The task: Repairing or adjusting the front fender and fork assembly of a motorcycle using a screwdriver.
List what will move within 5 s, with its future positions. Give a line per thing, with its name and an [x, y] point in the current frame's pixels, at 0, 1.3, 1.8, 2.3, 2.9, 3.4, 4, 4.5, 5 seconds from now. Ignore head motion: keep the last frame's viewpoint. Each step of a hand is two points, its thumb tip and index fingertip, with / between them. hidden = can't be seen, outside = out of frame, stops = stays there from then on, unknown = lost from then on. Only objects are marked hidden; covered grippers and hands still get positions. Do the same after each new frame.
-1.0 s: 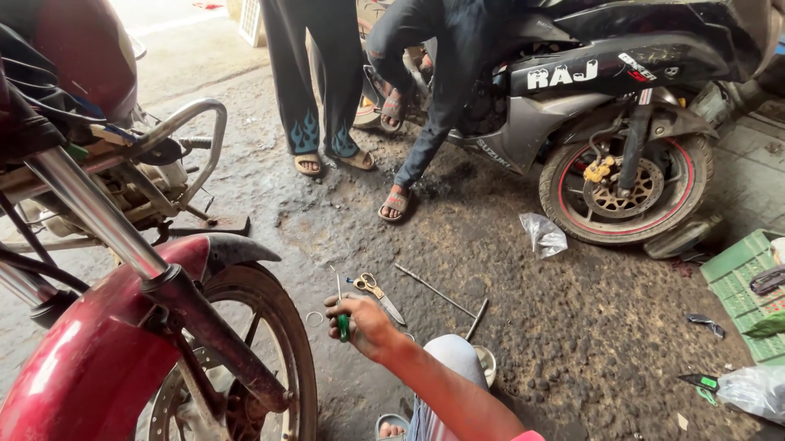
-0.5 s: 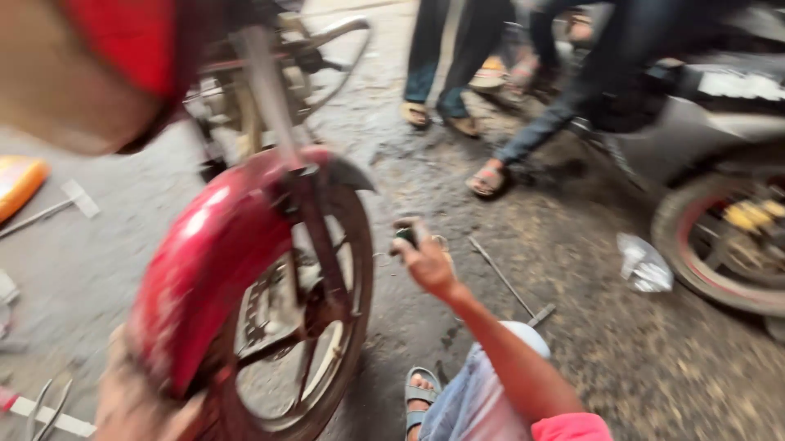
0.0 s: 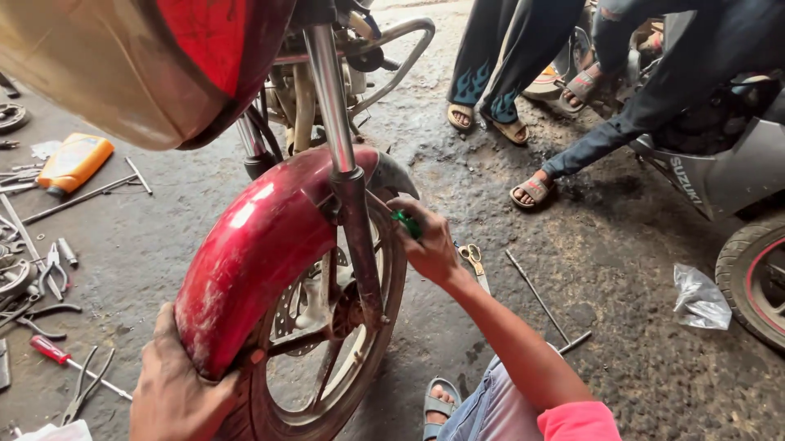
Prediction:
green-handled screwdriver: [400, 217] [403, 201] [376, 215] [383, 198] [378, 213] [394, 208] [395, 198] [400, 203] [393, 213]
left hand: [263, 356]/[166, 299] [267, 357]/[173, 311] [256, 345]/[159, 319] [259, 363]/[161, 319] [250, 358]/[193, 299] [263, 371]/[171, 306] [264, 375]/[172, 309] [268, 370]/[170, 303] [198, 364]/[205, 304]
right hand: [397, 221]/[392, 204] [386, 205]/[390, 201] [378, 217]/[370, 200] [377, 201]/[375, 195] [383, 217]/[375, 196] [383, 210]/[377, 199] [389, 200]/[386, 195] [389, 207]/[384, 198] [383, 218]/[382, 203]

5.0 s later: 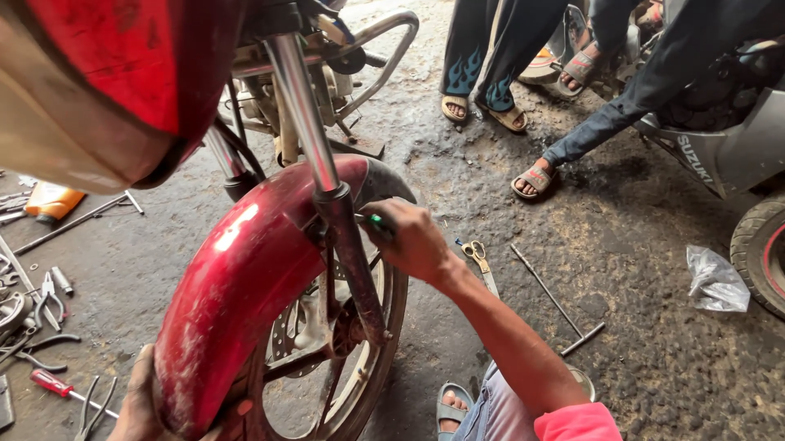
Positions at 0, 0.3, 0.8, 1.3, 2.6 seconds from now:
left hand: [179, 398]/[186, 331] [126, 350]/[174, 332] [124, 350]/[176, 328] [227, 398]/[136, 336] [221, 399]/[125, 345]

